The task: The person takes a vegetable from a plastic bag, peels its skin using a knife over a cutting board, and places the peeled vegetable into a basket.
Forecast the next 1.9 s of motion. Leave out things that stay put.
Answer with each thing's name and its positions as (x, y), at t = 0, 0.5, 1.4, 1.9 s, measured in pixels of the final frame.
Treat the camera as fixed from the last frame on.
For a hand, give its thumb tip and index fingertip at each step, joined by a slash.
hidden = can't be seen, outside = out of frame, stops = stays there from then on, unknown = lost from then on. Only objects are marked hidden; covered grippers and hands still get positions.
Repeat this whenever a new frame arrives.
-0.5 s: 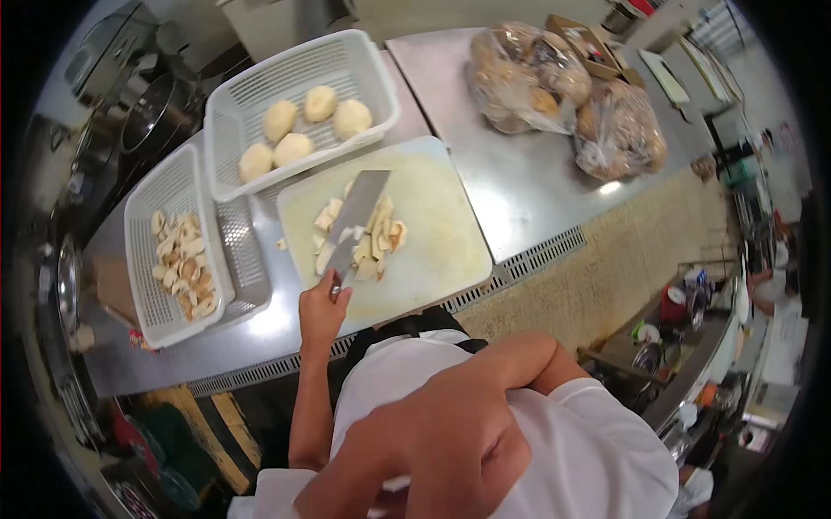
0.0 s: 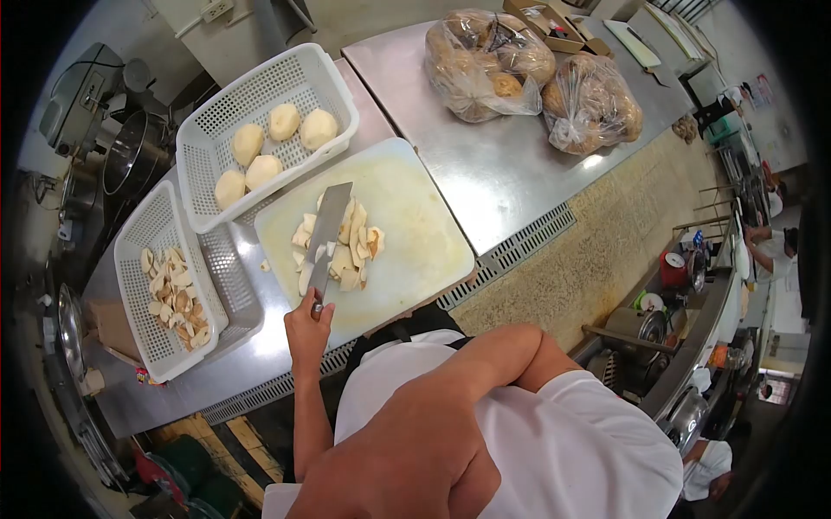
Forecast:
cleaver knife: (326, 239) (326, 238) (326, 235) (362, 236)
pile of vegetable peels: (344, 244) (344, 244) (344, 244) (324, 217)
right hand: outside outside outside (293, 311)/(289, 284)

